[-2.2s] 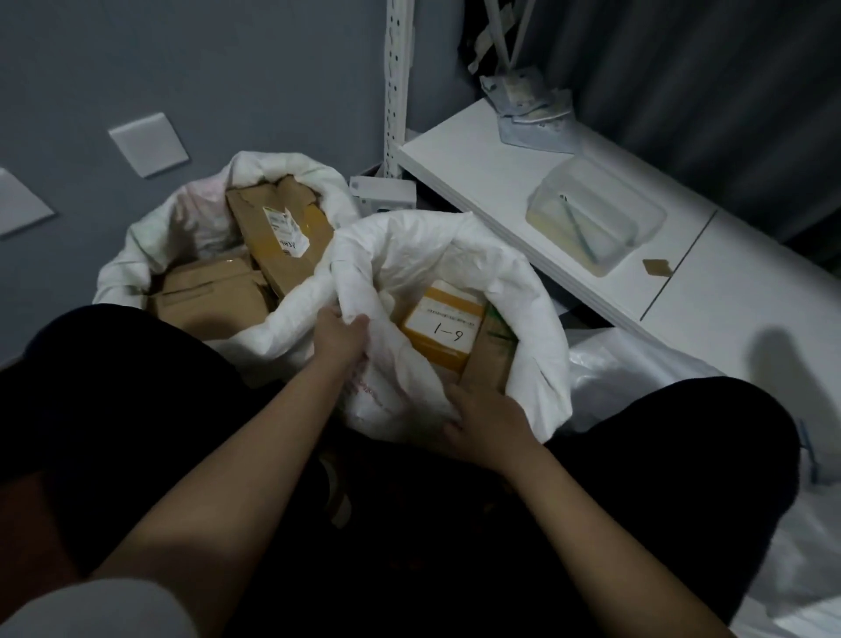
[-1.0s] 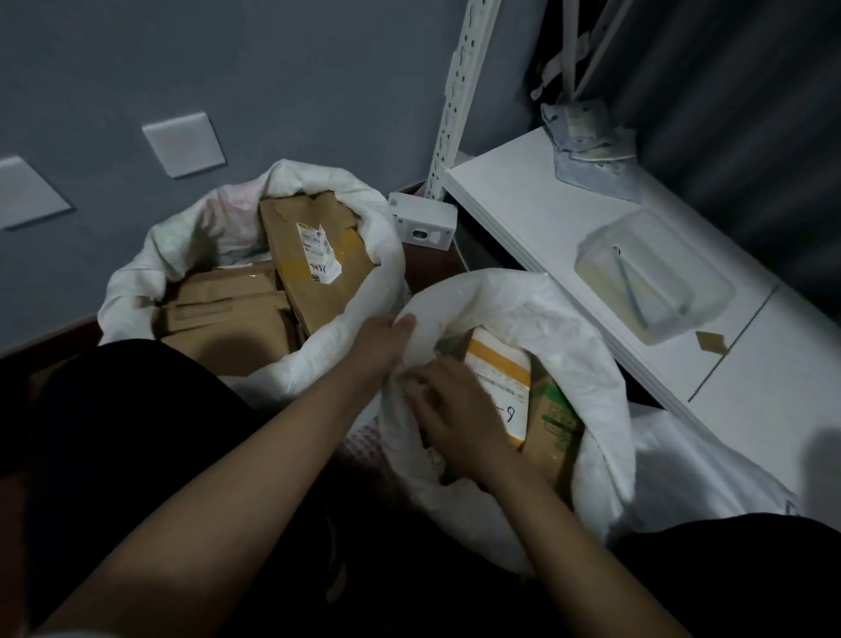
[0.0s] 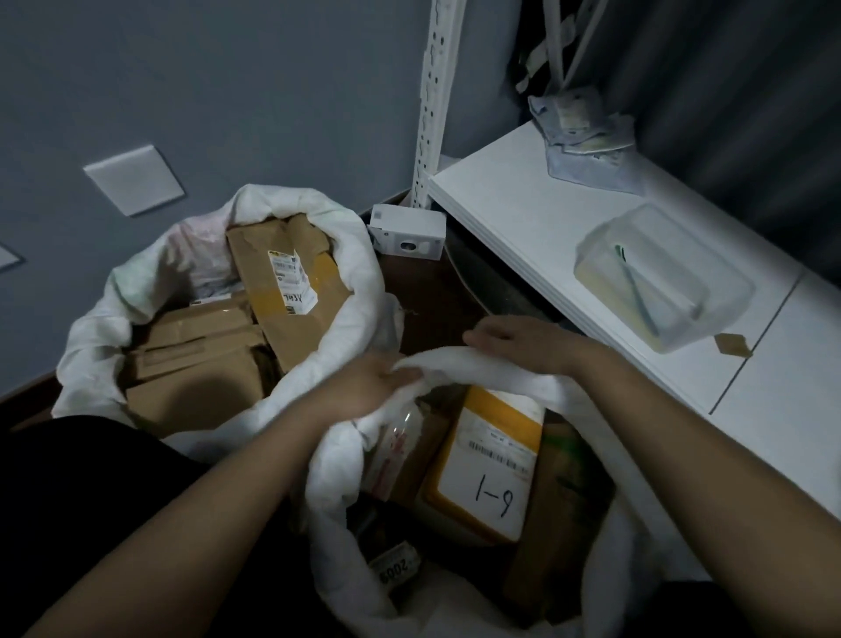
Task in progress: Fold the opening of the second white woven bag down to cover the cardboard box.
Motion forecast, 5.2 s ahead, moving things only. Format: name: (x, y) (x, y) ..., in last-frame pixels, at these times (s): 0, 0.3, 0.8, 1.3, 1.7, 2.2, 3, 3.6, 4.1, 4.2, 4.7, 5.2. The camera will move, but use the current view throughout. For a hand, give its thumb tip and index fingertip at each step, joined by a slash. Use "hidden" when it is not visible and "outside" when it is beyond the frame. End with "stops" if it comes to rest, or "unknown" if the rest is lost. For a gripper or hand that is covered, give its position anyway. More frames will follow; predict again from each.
white woven bag with rolled rim and parcels: (486, 493) (485, 506) (489, 500) (495, 471) (514, 440) (528, 441) (514, 458) (520, 441) (533, 444) (528, 439) (525, 443) (505, 457)
left hand: (418, 368)/(414, 383) (465, 368)/(469, 346) (504, 370)/(492, 357) (561, 352)/(550, 328) (552, 291)/(526, 290) (619, 365)/(588, 339) (623, 405)/(612, 409) (615, 427)/(607, 444) (608, 458)/(612, 459) (598, 449)/(602, 459) (603, 475)/(579, 476) (534, 522)/(530, 484)
right hand: (462, 332)/(469, 350) (484, 337)/(479, 359) (533, 341)/(524, 361) (587, 372)/(565, 389) (605, 374)/(591, 382) (655, 382)/(634, 382) (607, 475)/(617, 454) (594, 480)/(600, 458) (624, 481)/(603, 483) (602, 481)/(595, 473) (610, 491)/(601, 493) (584, 503)/(583, 480)

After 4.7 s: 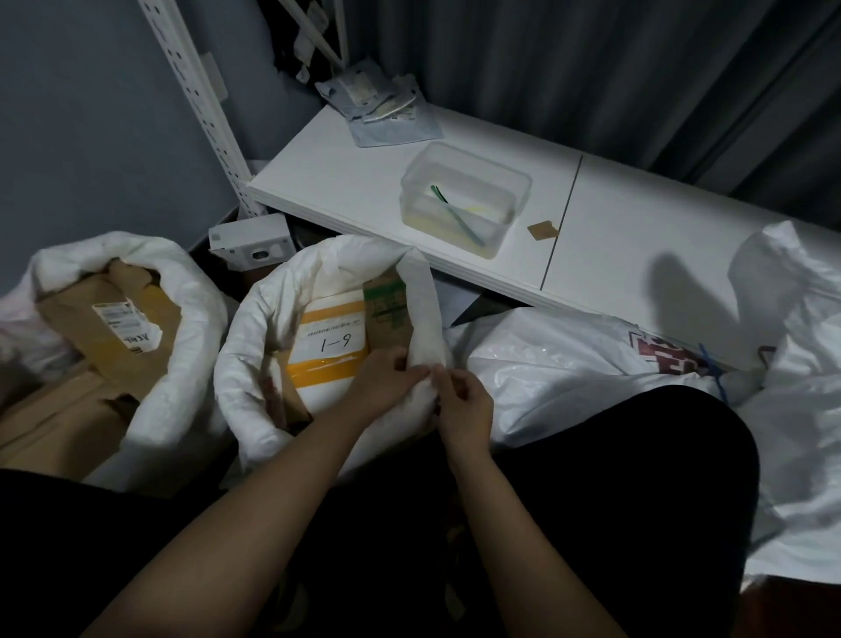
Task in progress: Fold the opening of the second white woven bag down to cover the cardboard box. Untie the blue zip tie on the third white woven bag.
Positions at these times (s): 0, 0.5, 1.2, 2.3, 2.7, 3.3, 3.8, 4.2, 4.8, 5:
white woven bag with rolled rim and parcels: (335, 358) (339, 356) (347, 354) (359, 352) (355, 360) (373, 341) (359, 327) (345, 318) stops
left hand: (430, 361)/(420, 372) (389, 421)/(383, 396) (281, 410)/(237, 392) (250, 392)/(223, 402) (245, 382)/(240, 390) (289, 339)/(251, 335) (306, 306)/(301, 291) (485, 311)/(491, 301) (690, 401)/(685, 385) (674, 413)/(657, 388)
right hand: (440, 371)/(438, 377) (424, 389)/(431, 375) (396, 401)/(421, 382) (419, 353)/(450, 320) (437, 321)/(443, 317) (421, 341)/(468, 320) (434, 323)/(461, 301) (525, 343)/(535, 301) (752, 468)/(740, 413) (794, 496)/(789, 431)

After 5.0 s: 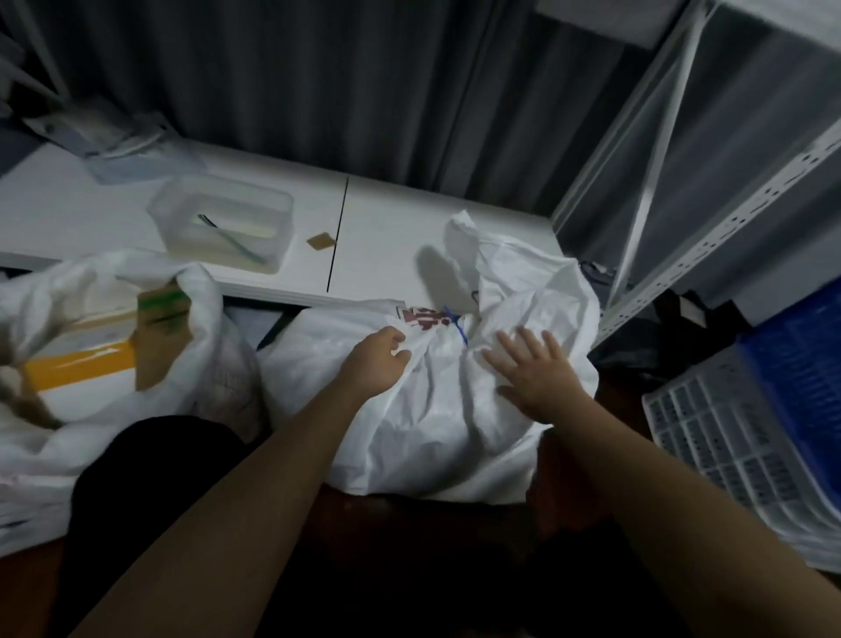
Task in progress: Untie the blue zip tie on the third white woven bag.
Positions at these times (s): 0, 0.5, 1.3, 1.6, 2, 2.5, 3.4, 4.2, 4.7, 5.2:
white woven bag with dark red logo: (427, 395) (464, 351) (477, 382) (470, 371) (460, 359) (460, 364) (462, 396) (446, 397) (440, 394) (440, 393)
blue zip tie: (456, 325) (456, 325) (423, 348) (425, 344) (420, 331) (426, 331) (443, 370) (431, 395) (429, 399) (429, 402)
left hand: (407, 350)/(399, 337) (480, 338)/(464, 318) (447, 354)/(415, 338) (432, 348)/(407, 336) (427, 352)/(408, 328) (411, 355)/(410, 325) (433, 407)/(438, 391) (429, 403)/(427, 409) stops
right hand: (494, 383)/(483, 339) (528, 383)/(507, 345) (491, 323)/(447, 305) (486, 324)/(447, 295) (466, 321)/(434, 308) (489, 330)/(489, 302) (453, 366)/(447, 367) (442, 390)/(431, 386) (436, 387)/(437, 379) (432, 393)/(432, 370)

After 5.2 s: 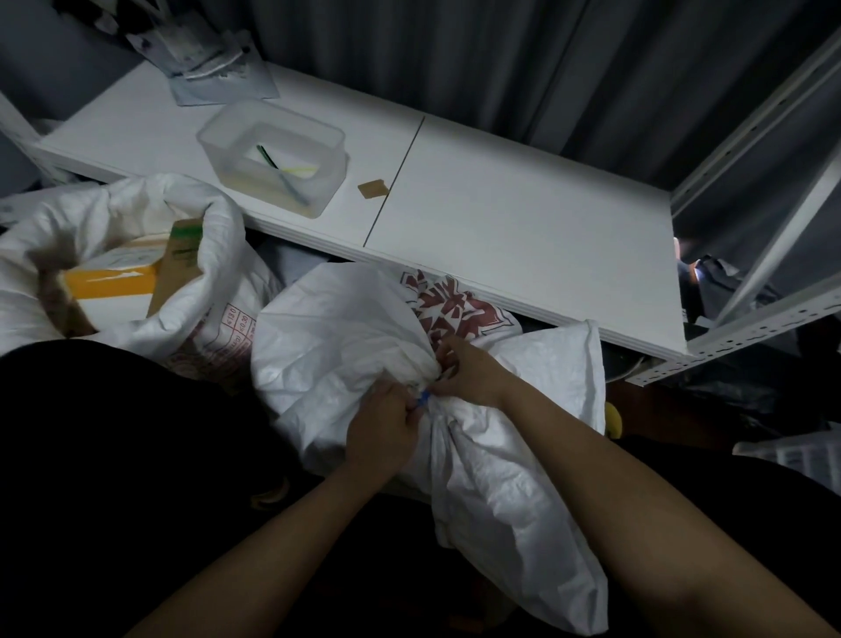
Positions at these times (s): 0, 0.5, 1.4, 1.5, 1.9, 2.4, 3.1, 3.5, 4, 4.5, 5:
white woven bag with dark red logo: (407, 401) (408, 404) (428, 401) (432, 405) (439, 378) (445, 381) (427, 375) (421, 384) stops
blue zip tie: (422, 397) (425, 397) (450, 381) (452, 384) (483, 331) (491, 328) (473, 334) (456, 350) (451, 355) stops
left hand: (421, 404)/(410, 407) (416, 402)/(412, 416) (465, 355)/(468, 336) (460, 385)/(470, 358) (486, 304)/(497, 312) (496, 330)/(470, 325) (471, 337)/(463, 316) (437, 348)/(436, 345) (431, 353)/(431, 345) (435, 351)/(435, 347) (441, 356)/(440, 351)
right hand: (428, 389)/(437, 362) (426, 394)/(431, 359) (481, 441)/(482, 361) (493, 439)/(484, 379) (518, 300)/(490, 297) (497, 335)/(503, 329) (484, 331)/(472, 333) (458, 346)/(448, 357) (452, 348)/(442, 358) (457, 349)/(446, 358) (458, 351)/(454, 359)

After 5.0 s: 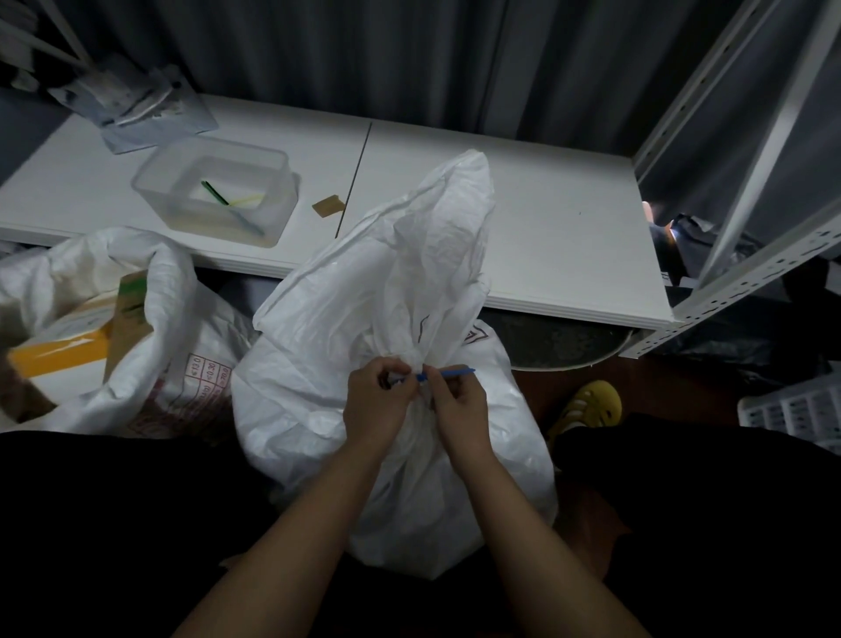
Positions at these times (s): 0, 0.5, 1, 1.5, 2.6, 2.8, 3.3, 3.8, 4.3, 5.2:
blue zip tie: (428, 375) (429, 385) (435, 385) (435, 399) (430, 383) (435, 384) (440, 392) (442, 395) (434, 402) (432, 396)
left hand: (415, 375)/(412, 370) (415, 385)/(414, 381) (418, 391)/(416, 385) (419, 400)/(413, 397) (417, 388)/(411, 382) (421, 395)/(410, 384) (422, 396)/(412, 388) (425, 400)/(410, 393) (420, 408)/(412, 400) (420, 399)/(415, 395)
right hand: (431, 366)/(429, 375) (424, 382)/(429, 391) (431, 383)/(429, 391) (428, 396)/(432, 405) (440, 380)/(433, 385) (441, 381)/(437, 389) (443, 389)/(438, 403) (443, 395)/(436, 400) (430, 405)/(429, 410) (439, 394)/(431, 402)

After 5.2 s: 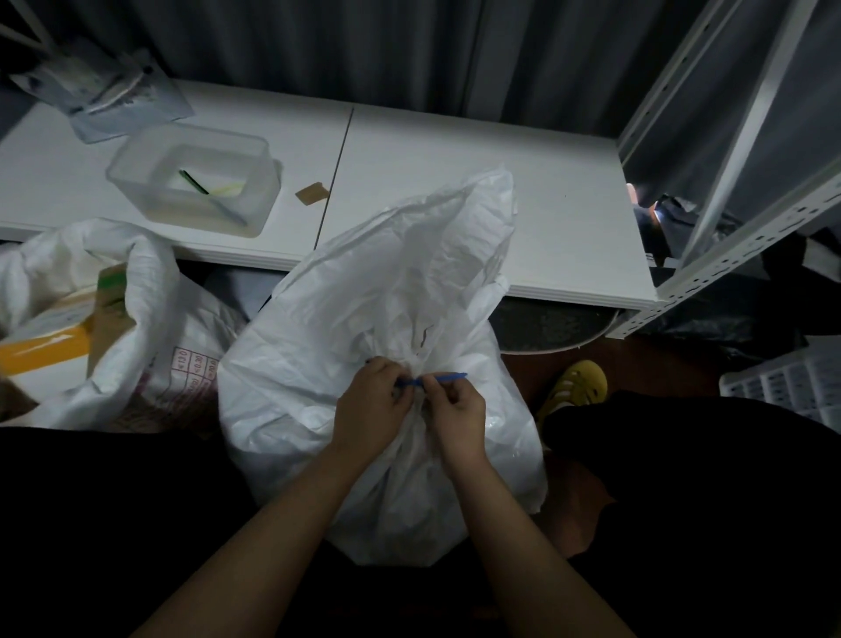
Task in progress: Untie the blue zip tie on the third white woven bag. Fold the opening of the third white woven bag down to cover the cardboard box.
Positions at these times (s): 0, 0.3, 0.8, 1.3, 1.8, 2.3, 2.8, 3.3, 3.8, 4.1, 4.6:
white woven bag with dark red logo: (381, 401) (381, 403) (380, 404) (382, 405) (382, 394) (382, 394) (382, 394) (382, 394) (419, 386) (411, 397) (420, 405)
blue zip tie: (423, 381) (424, 385) (422, 389) (422, 388) (382, 352) (252, 247) (184, 120) (219, 201) stops
left hand: (410, 383)/(406, 380) (405, 387)/(404, 381) (405, 387)/(404, 385) (405, 388)/(408, 386) (366, 364)/(371, 363) (175, 233)/(175, 231) (86, 96)/(88, 96) (170, 186)/(169, 173) (344, 260)/(314, 241) (467, 294)/(465, 283) (470, 361)/(456, 378)
right hand: (429, 378)/(422, 386) (425, 383)/(420, 386) (415, 392)/(417, 390) (415, 395)/(417, 385) (454, 384)/(479, 346) (284, 298)/(264, 294) (182, 146)/(165, 157) (240, 168)/(230, 179) (505, 290)/(505, 286) (546, 297)/(550, 247) (523, 322)/(494, 288)

